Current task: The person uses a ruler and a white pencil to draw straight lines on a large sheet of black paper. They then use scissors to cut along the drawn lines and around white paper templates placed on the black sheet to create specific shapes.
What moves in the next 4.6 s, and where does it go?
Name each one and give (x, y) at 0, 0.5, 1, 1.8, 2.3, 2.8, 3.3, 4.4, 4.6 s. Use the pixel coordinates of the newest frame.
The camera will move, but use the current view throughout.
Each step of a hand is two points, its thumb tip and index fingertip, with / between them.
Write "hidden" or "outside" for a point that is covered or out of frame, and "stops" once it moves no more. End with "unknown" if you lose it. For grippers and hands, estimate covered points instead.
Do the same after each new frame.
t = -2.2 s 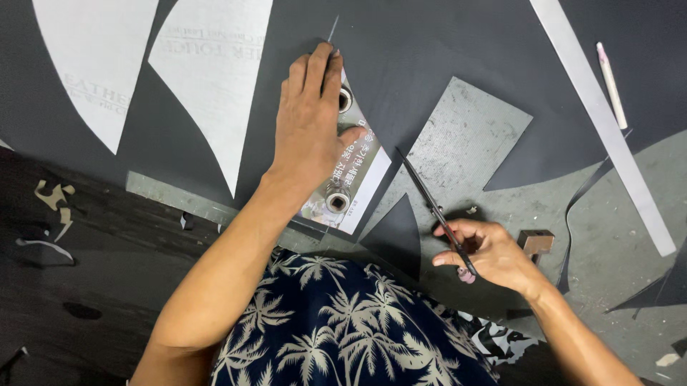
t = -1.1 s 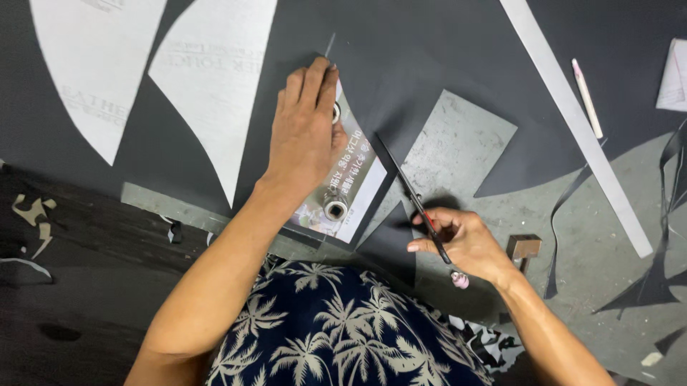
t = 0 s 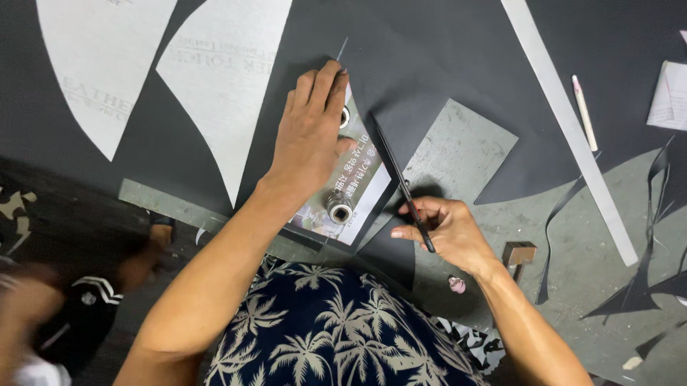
red and black scissors: (404, 184) (395, 174) (387, 165) (377, 143) (371, 123) (377, 126) (423, 152) (298, 284) (267, 267)
left hand: (351, 150)/(343, 78) (352, 148)/(343, 77) (352, 147)/(342, 76) (351, 145)/(341, 73) (349, 139)/(342, 69) (337, 127)/(345, 78) (338, 107)/(337, 51) (242, 193)/(266, 150) (233, 204)/(268, 158)
right hand: (395, 234)/(402, 216) (382, 221)/(392, 207) (371, 209)/(385, 202) (358, 190)/(375, 185) (354, 170)/(364, 162) (362, 181)/(386, 178) (396, 174)/(404, 161) (285, 330)/(288, 308) (239, 306)/(248, 286)

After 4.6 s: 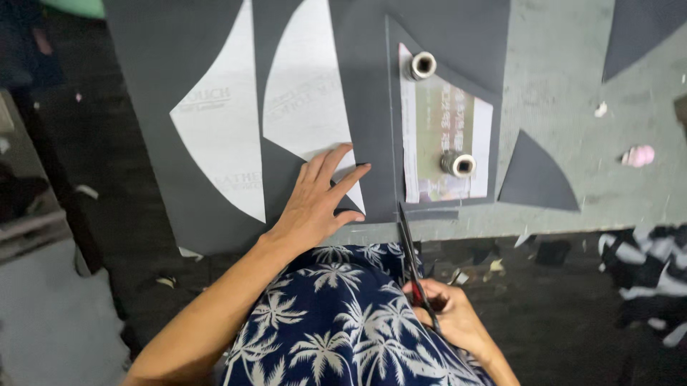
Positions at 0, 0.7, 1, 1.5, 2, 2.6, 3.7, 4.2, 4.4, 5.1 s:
red and black scissors: (413, 268) (400, 267) (401, 270) (401, 249) (400, 232) (400, 202) (396, 134) (394, 108) (393, 98) (462, 112)
left hand: (360, 221)/(368, 166) (358, 226)/(368, 170) (357, 226)/(367, 171) (357, 226)/(365, 177) (357, 226)/(361, 178) (357, 224)/(361, 177) (358, 225)/(359, 178) (359, 225)/(361, 177) (359, 225)/(360, 177) (360, 215)/(363, 166)
right hand: (409, 314)/(407, 293) (383, 310)/(389, 289) (382, 309)/(388, 295) (378, 294)/(386, 279) (376, 277)/(385, 263) (375, 243)/(384, 229) (369, 183)/(384, 184) (369, 161)/(382, 161) (367, 153)/(383, 157) (407, 153)/(419, 141)

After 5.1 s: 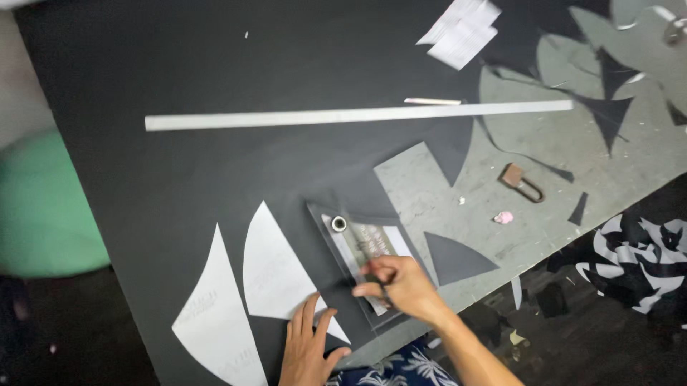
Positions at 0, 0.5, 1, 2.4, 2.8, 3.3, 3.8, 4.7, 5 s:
red and black scissors: (365, 263) (436, 235) (483, 199) hidden (505, 196) stops
metal socket weight: (338, 224) (336, 222) (366, 211) hidden (470, 184) stops
metal socket weight: (396, 279) (396, 279) (396, 279) (449, 231) (455, 228) stops
printed newspaper template: (368, 249) (368, 249) (368, 249) (368, 249) (367, 266) (364, 264) (388, 205) (370, 205) (363, 209)
black paper panel with curved edge: (365, 257) (365, 257) (365, 257) (365, 257) (365, 259) (364, 253) (392, 210) (388, 215) (403, 234)
white pencil: (435, 102) (435, 102) (435, 102) (435, 102) (435, 102) (435, 102) (418, 101) (442, 144) (448, 150)
left hand: (348, 352)/(334, 308) (350, 242)/(331, 211) (372, 217)/(363, 208) (450, 245)/(426, 224) (423, 285)/(389, 280) (398, 294)/(389, 289) (398, 225)/(371, 221) (394, 232)/(360, 223) (372, 242)/(340, 232)
right hand: (357, 289)/(363, 276) (432, 271)/(447, 265) (490, 235)/(485, 207) (445, 197)/(438, 191) (400, 219)/(386, 208) (368, 164)/(359, 149) (429, 105)/(425, 99) (453, 151)/(447, 145) (460, 163)/(451, 154)

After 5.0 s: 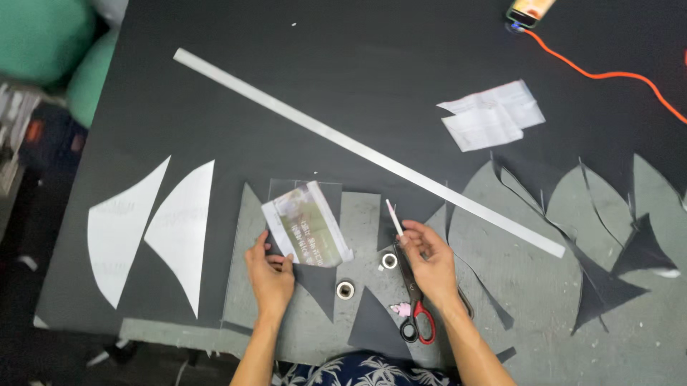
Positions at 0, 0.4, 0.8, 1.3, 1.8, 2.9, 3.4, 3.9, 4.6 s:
printed newspaper template: (307, 226) (273, 188) (274, 203) stops
black paper panel with curved edge: (315, 268) (290, 270) stops
white pencil: (396, 221) (412, 237) (403, 251) (391, 277) (328, 306) (318, 312) (320, 306) (294, 281) (311, 276)
left hand: (291, 257)/(267, 231) (251, 228)/(224, 206) (324, 272)/(313, 243) (308, 296)/(296, 267) (278, 313)/(268, 287) (292, 323)/(276, 265) (294, 324)/(276, 261) (285, 298)/(282, 248) (287, 298)/(283, 246)
right hand: (403, 240)/(402, 227) (417, 245)/(406, 231) (394, 257)/(395, 250) (384, 267)/(376, 266) (315, 303)/(309, 292) (301, 303)/(297, 293) (305, 298)/(305, 293) (278, 275)/(280, 268) (300, 270)/(305, 268)

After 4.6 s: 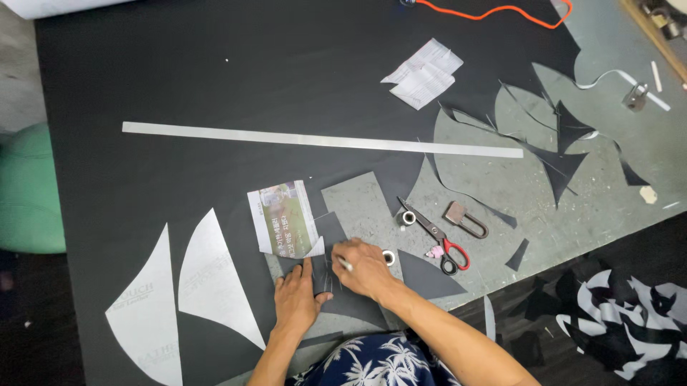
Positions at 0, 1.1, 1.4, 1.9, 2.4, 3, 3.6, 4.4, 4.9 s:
printed newspaper template: (283, 220) (417, 189) (494, 158) (635, 62) outside hidden hidden hidden hidden
black paper panel with curved edge: (327, 273) (327, 273) (327, 273) (327, 273) (327, 273) (327, 273) (327, 273) (327, 273) (312, 278)
white pencil: (345, 263) (487, 177) (560, 149) outside outside outside (571, 145) (350, 192) (346, 198)
left hand: (329, 297)/(305, 254) (451, 209)/(452, 179) (520, 195)/(533, 156) (669, 74)/(668, 46) outside outside (544, 289)/(529, 279) (328, 356)/(320, 344) (242, 316)/(206, 290)
right hand: (335, 262)/(336, 259) (467, 182)/(449, 177) (525, 148)/(510, 153) outside outside outside (555, 167)/(526, 136) (349, 208)/(346, 206) (312, 275)/(301, 252)

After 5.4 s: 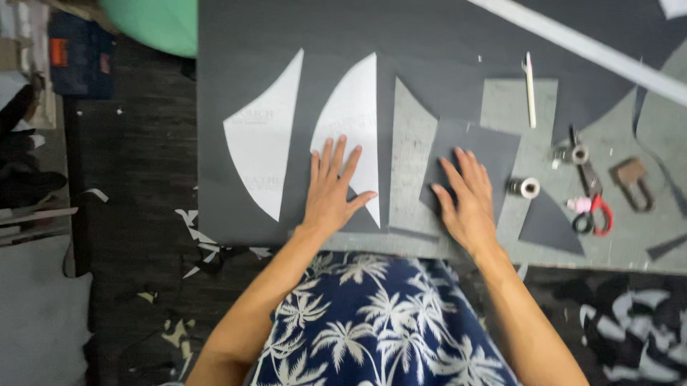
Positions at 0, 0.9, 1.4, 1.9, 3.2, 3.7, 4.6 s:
white template with rounded shoulder: (349, 131) (360, 135) (364, 133) hidden (363, 132) stops
left hand: (377, 192)/(359, 144) (385, 200)/(371, 149) (384, 199)/(375, 151) unknown
right hand: (436, 188)/(444, 160) (392, 211)/(409, 168) (382, 211)/(396, 168) (383, 211)/(396, 169) (384, 212)/(397, 170) (383, 212)/(397, 169) (630, 165)/(649, 138)

